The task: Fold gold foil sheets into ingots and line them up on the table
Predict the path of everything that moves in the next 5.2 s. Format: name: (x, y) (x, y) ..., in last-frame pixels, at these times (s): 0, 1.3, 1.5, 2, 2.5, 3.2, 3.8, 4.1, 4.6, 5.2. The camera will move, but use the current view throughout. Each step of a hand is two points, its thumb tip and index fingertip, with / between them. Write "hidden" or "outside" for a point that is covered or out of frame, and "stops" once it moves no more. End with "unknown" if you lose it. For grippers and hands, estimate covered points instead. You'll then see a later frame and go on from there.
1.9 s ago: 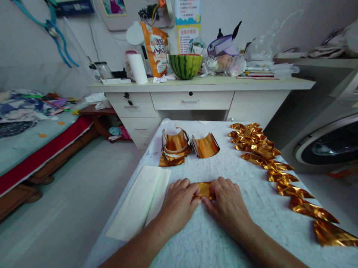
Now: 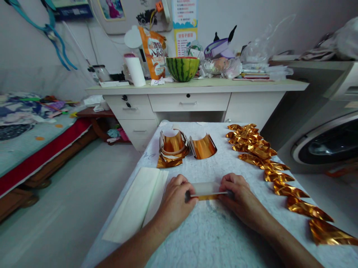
gold foil sheet with white backing: (207, 191) (208, 179) (208, 181) (196, 179) (208, 177) (206, 188) (207, 194) (211, 195) stops
left hand: (194, 199)/(194, 198) (213, 212)/(215, 185) (213, 208)/(214, 184) (204, 192)/(201, 189) (192, 184)/(194, 187) (194, 184)/(192, 178) (194, 191)/(200, 190) (198, 198)/(213, 195) (195, 205)/(214, 196) (211, 224)/(214, 198)
right hand: (222, 194)/(220, 196) (217, 189)/(218, 190) (215, 193)/(213, 189) (214, 205)/(200, 182) (224, 184)/(226, 180) (221, 183)/(224, 194) (218, 188)/(220, 188) (225, 190)/(222, 188) (234, 202)/(223, 191) (229, 210)/(213, 193)

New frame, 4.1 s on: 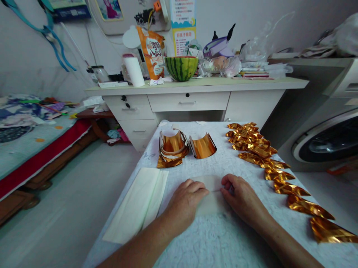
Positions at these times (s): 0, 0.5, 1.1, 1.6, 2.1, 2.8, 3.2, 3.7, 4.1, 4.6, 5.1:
gold foil sheet with white backing: (211, 194) (212, 194) (212, 194) (208, 190) (208, 190) (209, 189) (209, 189) (209, 189) (208, 189) (206, 188) (210, 184)
left hand: (198, 197)/(213, 195) (195, 204)/(214, 195) (211, 224)/(214, 197) (204, 202)/(209, 201) (199, 192)/(203, 188) (200, 193)/(206, 187) (198, 192)/(206, 188) (198, 193)/(205, 190) (197, 192)/(202, 185) (196, 192)/(193, 183) (198, 184)/(197, 185)
right hand: (225, 189)/(222, 187) (234, 201)/(223, 190) (230, 209)/(213, 192) (224, 199)/(217, 200) (219, 186)/(217, 192) (219, 186)/(220, 180) (219, 187)/(220, 188) (220, 188)/(221, 186) (219, 188)/(220, 186) (222, 186)/(223, 189) (221, 185)/(226, 190)

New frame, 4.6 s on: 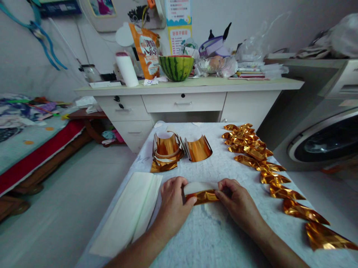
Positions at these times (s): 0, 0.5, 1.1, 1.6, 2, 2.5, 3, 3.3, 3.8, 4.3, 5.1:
gold foil sheet with white backing: (201, 194) (205, 190) (206, 191) (207, 189) (208, 193) (209, 190) (205, 188) stops
left hand: (191, 197)/(188, 188) (192, 190)/(192, 191) (190, 194)/(189, 186) (192, 191)/(191, 194) (191, 199)/(194, 202) (192, 199)/(194, 202) (191, 188)/(194, 186) (190, 188)/(194, 184) (193, 188)/(192, 190) (191, 188)/(188, 194) (192, 188)/(192, 188)

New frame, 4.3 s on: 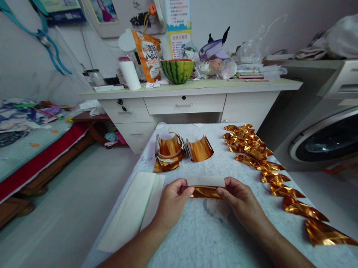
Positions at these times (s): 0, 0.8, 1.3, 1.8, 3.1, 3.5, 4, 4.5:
left hand: (193, 186)/(190, 192) (194, 186)/(194, 187) (194, 187)/(194, 189) (194, 190)/(192, 193) (195, 212)/(205, 200) (195, 213)/(205, 199) (191, 214)/(196, 202) (190, 215)/(195, 202)
right hand: (216, 188)/(218, 191) (217, 185)/(219, 192) (217, 185)/(221, 195) (216, 187)/(219, 195) (218, 186)/(218, 185) (214, 189)/(209, 194) (203, 195)/(209, 194) (211, 194)/(212, 189)

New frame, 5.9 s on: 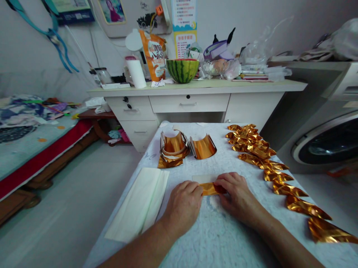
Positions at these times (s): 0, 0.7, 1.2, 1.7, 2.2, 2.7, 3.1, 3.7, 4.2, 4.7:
gold foil sheet with white backing: (208, 187) (208, 186) (201, 195) (207, 199) stops
left hand: (201, 195)/(204, 194) (192, 186)/(198, 191) (191, 187)/(195, 190) (211, 212)/(211, 208) (206, 204)/(206, 208) (204, 201)/(205, 205) (203, 202)/(204, 205) (201, 200)/(205, 200) (204, 200)/(212, 200) (203, 203)/(212, 199)
right hand: (225, 195)/(214, 189) (223, 188)/(219, 191) (219, 204)/(212, 209) (215, 205)/(215, 209) (215, 200)/(216, 205) (215, 195)/(216, 201) (215, 195)/(217, 200) (216, 196)/(216, 200) (212, 197)/(214, 199) (218, 196)/(216, 184)

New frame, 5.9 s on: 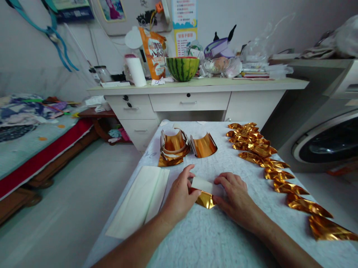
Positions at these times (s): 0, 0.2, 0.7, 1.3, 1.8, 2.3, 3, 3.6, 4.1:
gold foil sheet with white backing: (204, 193) (204, 193) (209, 187) (213, 194) (212, 198) (210, 198) (208, 197) stops
left hand: (196, 192)/(194, 167) (197, 191)/(197, 170) (202, 193)/(201, 174) (197, 205)/(214, 197) (210, 214)/(212, 217) (207, 210)/(207, 212) (203, 207)/(204, 212) (201, 206)/(203, 210) (200, 206)/(201, 209)
right hand: (216, 196)/(214, 185) (217, 195)/(214, 181) (218, 184)/(222, 190) (219, 184)/(223, 184) (220, 192)/(217, 194) (222, 213)/(214, 208) (212, 204)/(212, 211) (212, 203)/(212, 208) (212, 201)/(212, 206)

